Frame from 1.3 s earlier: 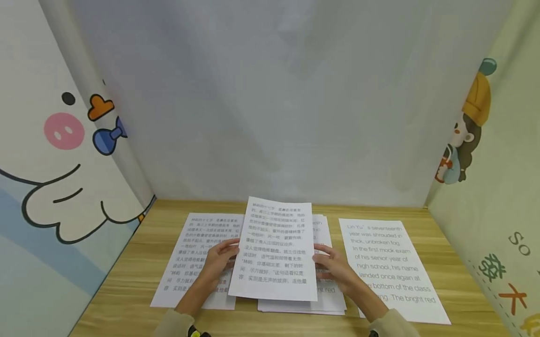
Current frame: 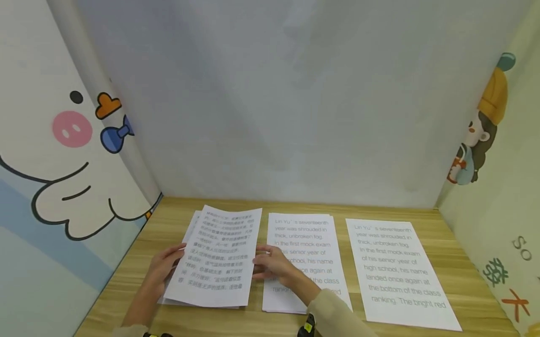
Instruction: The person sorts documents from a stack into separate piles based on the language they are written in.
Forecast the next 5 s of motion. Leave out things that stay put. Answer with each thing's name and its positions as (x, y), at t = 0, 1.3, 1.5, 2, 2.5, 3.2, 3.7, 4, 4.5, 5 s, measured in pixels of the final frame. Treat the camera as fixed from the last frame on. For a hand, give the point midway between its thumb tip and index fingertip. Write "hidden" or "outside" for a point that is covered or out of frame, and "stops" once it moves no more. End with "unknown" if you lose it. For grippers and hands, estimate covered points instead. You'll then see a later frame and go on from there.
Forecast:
white sheet with English text: (304, 258) (304, 258) (304, 258) (304, 258) (304, 258) (304, 258) (303, 269) (305, 270) stops
left hand: (188, 244) (178, 239) (197, 239) (236, 246) (254, 254) (262, 254) stops
right hand: (250, 250) (255, 253) (267, 254) (309, 257) (336, 257) (334, 257) (333, 257) (333, 253) (332, 256) (332, 258)

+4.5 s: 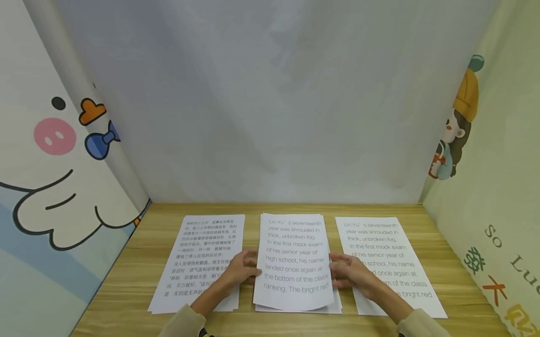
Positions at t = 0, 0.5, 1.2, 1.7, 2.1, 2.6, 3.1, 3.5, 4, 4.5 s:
white sheet with English text: (294, 261) (296, 258) (301, 244) (307, 243) (322, 242) (347, 244) (371, 246) (378, 247) (382, 255) (384, 263)
left hand: (258, 256) (257, 256) (262, 249) (268, 247) (281, 247) (307, 246) (328, 250) (334, 252) (340, 258) (339, 258)
right hand: (323, 253) (324, 255) (330, 248) (336, 247) (349, 247) (371, 245) (396, 250) (403, 250) (406, 254) (405, 255)

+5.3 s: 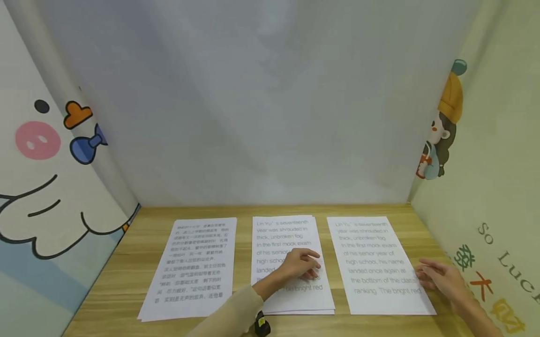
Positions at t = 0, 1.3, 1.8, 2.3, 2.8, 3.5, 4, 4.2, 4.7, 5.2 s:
left hand: (312, 254) (246, 246) (247, 254) (250, 253) (246, 252) (248, 250) (252, 250) (250, 253) (253, 258) (255, 256)
right hand: (408, 257) (330, 241) (320, 246) (320, 245) (318, 246) (315, 246) (314, 246) (314, 252) (316, 255) (322, 249)

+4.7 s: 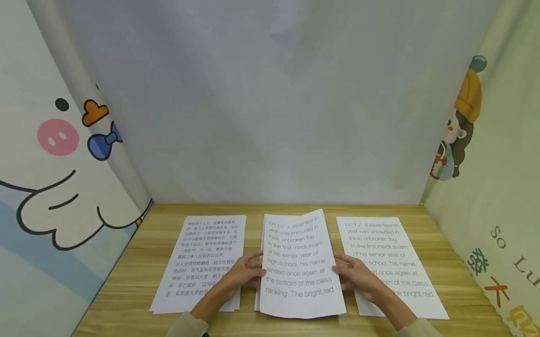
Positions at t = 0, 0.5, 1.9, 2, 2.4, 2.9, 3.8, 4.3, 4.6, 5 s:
white sheet with English text: (299, 262) (304, 253) (346, 251) (353, 252) (374, 254) (388, 258) (394, 266) (389, 265) stops
left hand: (262, 256) (263, 253) (303, 250) (309, 250) (329, 253) (346, 257) (350, 271) (345, 274) (337, 269) (305, 255)
right hand: (325, 254) (331, 249) (372, 248) (376, 248) (397, 250) (412, 254) (416, 259) (425, 257) (432, 256) (404, 252)

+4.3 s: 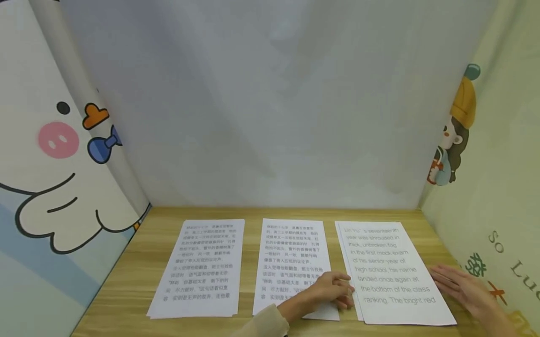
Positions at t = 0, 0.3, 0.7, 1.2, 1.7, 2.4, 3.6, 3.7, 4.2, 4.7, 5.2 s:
white sheet with Chinese text: (294, 265) (294, 265) (294, 265) (294, 265) (294, 265) (294, 265) (297, 269) (297, 268) (297, 260) (295, 250) (290, 247)
left hand: (343, 279) (335, 273) (303, 259) (274, 263) (256, 257) (258, 255) (261, 266) (260, 265) (259, 257) (257, 252) (251, 248)
right hand: (421, 261) (428, 261) (401, 256) (363, 251) (341, 254) (329, 254) (324, 264) (324, 264) (325, 257) (325, 256) (320, 251)

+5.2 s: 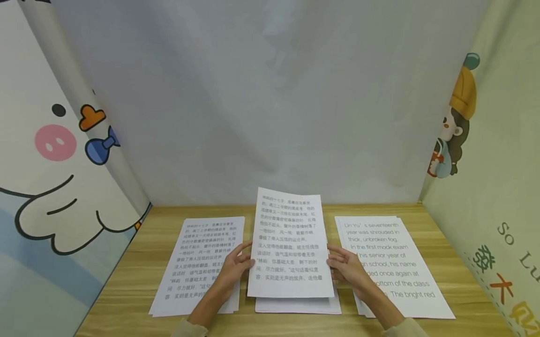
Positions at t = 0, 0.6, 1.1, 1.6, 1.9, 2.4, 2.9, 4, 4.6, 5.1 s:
white sheet with Chinese text: (290, 243) (269, 244) (242, 245) (217, 248) (208, 255) (201, 263) stops
left hand: (251, 245) (232, 244) (207, 247) (184, 253) (174, 256) (167, 261) (167, 250) (232, 252) (247, 257) (255, 258)
right hand: (321, 247) (299, 247) (274, 248) (251, 251) (241, 254) (239, 264) (251, 262) (309, 253) (330, 254) (327, 257)

